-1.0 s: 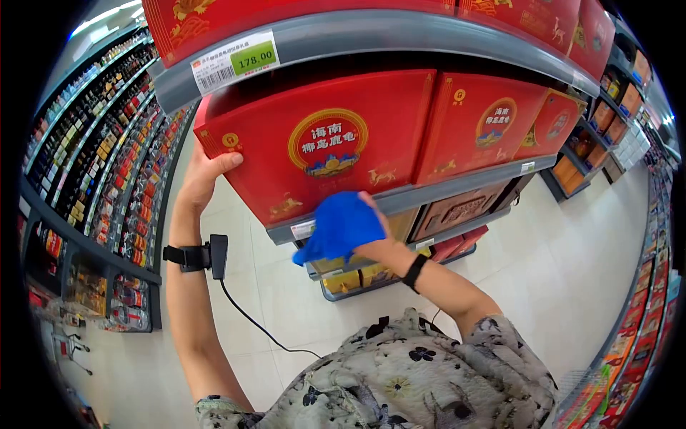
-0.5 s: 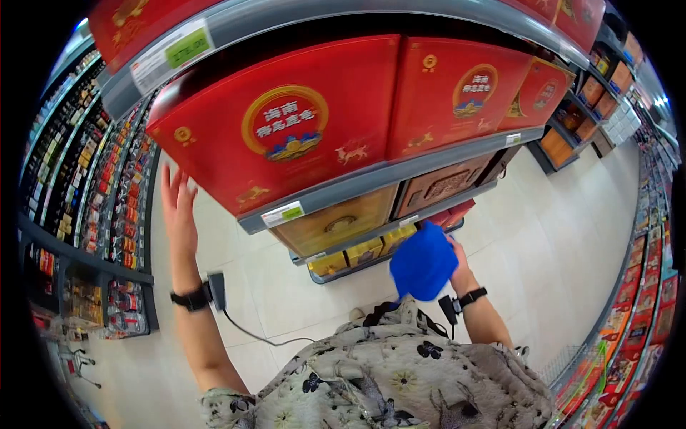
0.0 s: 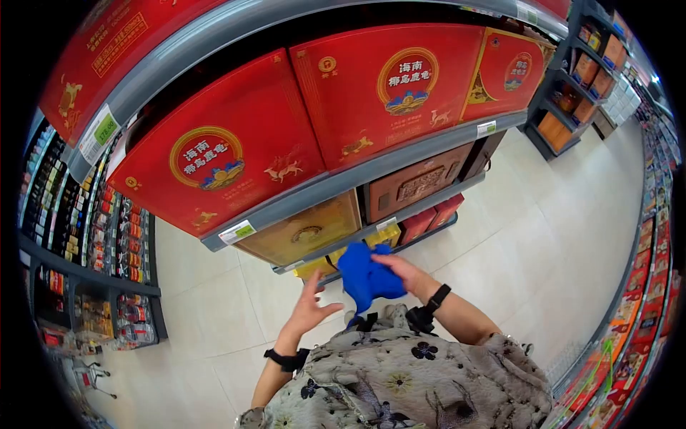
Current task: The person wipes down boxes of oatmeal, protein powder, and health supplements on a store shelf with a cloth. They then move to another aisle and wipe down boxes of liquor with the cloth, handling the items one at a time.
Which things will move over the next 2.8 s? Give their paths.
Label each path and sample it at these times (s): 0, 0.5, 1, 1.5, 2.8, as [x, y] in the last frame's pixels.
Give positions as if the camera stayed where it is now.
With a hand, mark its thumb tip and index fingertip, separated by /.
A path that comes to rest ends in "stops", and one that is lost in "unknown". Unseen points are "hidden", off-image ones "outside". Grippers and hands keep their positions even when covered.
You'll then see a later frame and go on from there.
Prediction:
blue cloth: [368, 275] [380, 295] [340, 211] [329, 213] [299, 260]
left hand: [338, 298]/[318, 268] [375, 292]/[375, 287] [255, 250]/[232, 228] [258, 244]/[249, 228] [254, 248]/[248, 239]
right hand: [373, 253]/[361, 259] [377, 278]/[370, 263] [345, 223]/[346, 199] [316, 226]/[316, 205] [314, 247]/[307, 245]

